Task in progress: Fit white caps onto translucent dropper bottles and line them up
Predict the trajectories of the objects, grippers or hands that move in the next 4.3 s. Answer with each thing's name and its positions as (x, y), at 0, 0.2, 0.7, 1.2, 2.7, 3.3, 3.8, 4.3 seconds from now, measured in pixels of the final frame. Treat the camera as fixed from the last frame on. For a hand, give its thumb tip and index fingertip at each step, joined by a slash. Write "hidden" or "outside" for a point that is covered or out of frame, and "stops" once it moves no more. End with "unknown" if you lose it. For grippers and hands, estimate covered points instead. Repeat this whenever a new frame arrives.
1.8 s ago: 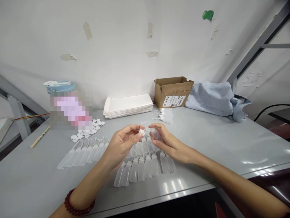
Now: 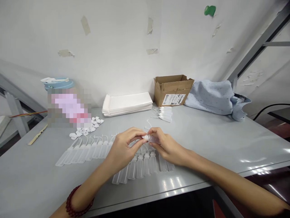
left hand: (147, 139)/(149, 136) (147, 139)/(148, 138) (147, 142)/(148, 139) (148, 144)/(148, 146) (146, 138)/(147, 141) (146, 139)/(148, 138) (146, 142)/(149, 139) (147, 137)/(145, 147)
right hand: (151, 143)/(148, 136) (151, 144)/(148, 137) (151, 144)/(148, 137) (155, 144)/(147, 137) (151, 139)/(149, 133) (150, 135)/(154, 144) (153, 138)/(149, 146) (152, 140)/(146, 139)

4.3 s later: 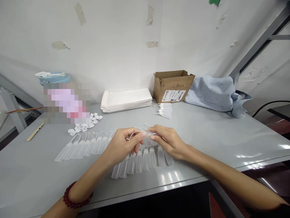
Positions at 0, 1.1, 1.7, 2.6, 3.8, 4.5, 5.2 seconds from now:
translucent dropper bottle: (150, 136) (166, 115) stops
white cap: (142, 136) (160, 113) stops
translucent dropper bottle: (169, 158) (169, 158) (169, 158) (163, 121) (151, 137) (150, 134) (155, 133)
left hand: (146, 134)/(144, 144) (113, 118)/(114, 120) (108, 118)/(109, 119) (95, 122)/(95, 119) (145, 133)/(144, 128) (143, 130)/(147, 128) (147, 132)/(151, 131)
right hand: (152, 136)/(145, 135) (166, 109)/(167, 108) (173, 176)/(165, 149) (163, 128)/(160, 112) (157, 147)/(146, 125) (157, 144)/(144, 127) (155, 137)/(146, 130)

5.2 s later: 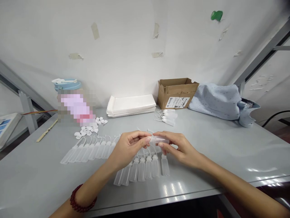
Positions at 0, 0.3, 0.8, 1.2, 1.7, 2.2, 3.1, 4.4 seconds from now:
translucent dropper bottle: (159, 140) (158, 142) (159, 143) (161, 147) (160, 145) (160, 147) (163, 148) (164, 148)
white cap: (149, 140) (149, 139) (150, 141) (156, 147) (152, 143) (153, 145) stops
left hand: (151, 138)/(155, 137) (152, 139)/(154, 136) (153, 140)/(152, 142) (153, 148)/(157, 150) (153, 144)/(154, 142) (155, 148)/(154, 143) (154, 147)/(157, 144) (154, 148)/(157, 145)
right hand: (159, 144)/(150, 136) (158, 146)/(150, 137) (156, 147)/(152, 140) (158, 143)/(158, 150) (158, 142)/(154, 148) (157, 142)/(159, 150) (156, 138)/(162, 153) (158, 136)/(158, 149)

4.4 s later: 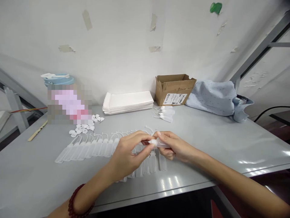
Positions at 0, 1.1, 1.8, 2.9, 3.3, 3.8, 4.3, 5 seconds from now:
translucent dropper bottle: (162, 144) (155, 137) (155, 137) (168, 117) (168, 119) stops
white cap: (153, 142) (146, 136) (147, 136) (162, 116) (162, 118) stops
translucent dropper bottle: (163, 163) (163, 163) (163, 163) (163, 163) (163, 163) (163, 163) (163, 163) (169, 154)
left hand: (152, 144)/(155, 141) (147, 135)/(147, 139) (147, 135)/(150, 137) (116, 118)/(115, 115) (94, 118)/(94, 118) (103, 118)/(100, 117) (105, 120)/(103, 122) (123, 121)/(121, 122)
right hand: (156, 133)/(156, 145) (157, 139)/(152, 135) (157, 136)/(151, 135) (168, 113)/(169, 112) (169, 115)/(170, 113) (159, 130)/(158, 130) (161, 153)/(162, 144) (170, 165)/(162, 147)

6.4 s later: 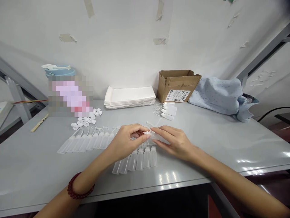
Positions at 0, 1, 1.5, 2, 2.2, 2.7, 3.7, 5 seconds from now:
translucent dropper bottle: (155, 136) (154, 136) (156, 137) (158, 136) (157, 134) (156, 135) (157, 135) (167, 121)
white cap: (147, 134) (147, 132) (148, 134) (149, 135) (148, 132) (149, 133) (151, 135) (161, 118)
left hand: (150, 135)/(151, 134) (149, 133)/(149, 127) (151, 136)/(151, 136) (151, 135)/(150, 138) (150, 133)/(149, 134) (151, 134)/(150, 138) (151, 138)/(150, 148) (92, 112)/(94, 112)
right hand: (156, 139)/(150, 130) (153, 138)/(151, 136) (156, 139)/(152, 136) (155, 137)/(153, 135) (157, 138)/(154, 130) (159, 134)/(154, 135) (159, 133)/(152, 136) (170, 111)/(168, 109)

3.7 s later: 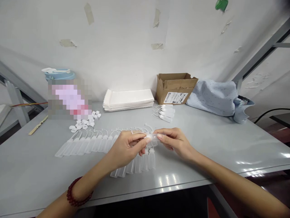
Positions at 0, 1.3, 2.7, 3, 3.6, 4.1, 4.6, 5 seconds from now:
translucent dropper bottle: (155, 137) (166, 123) stops
white cap: (149, 137) (159, 120) stops
translucent dropper bottle: (152, 160) (152, 160) (152, 160) (152, 162) (153, 153) (148, 149) (150, 142) (150, 140)
white cap: hidden hidden (100, 119) (101, 118) (142, 138) (142, 139) (143, 138) (144, 135)
left hand: (149, 140)/(149, 150) (91, 114)/(92, 115) (101, 120)/(101, 120) (102, 119)/(102, 116) (142, 138)/(144, 136) (144, 138)/(151, 140) (143, 136)/(147, 141) (146, 135)/(145, 136)
right hand: (157, 135)/(150, 138) (168, 113)/(166, 111) (149, 172)/(154, 152) (150, 174)/(153, 152) (152, 167)/(152, 142) (153, 159)/(144, 139) (156, 145)/(146, 135) (155, 144)/(147, 135)

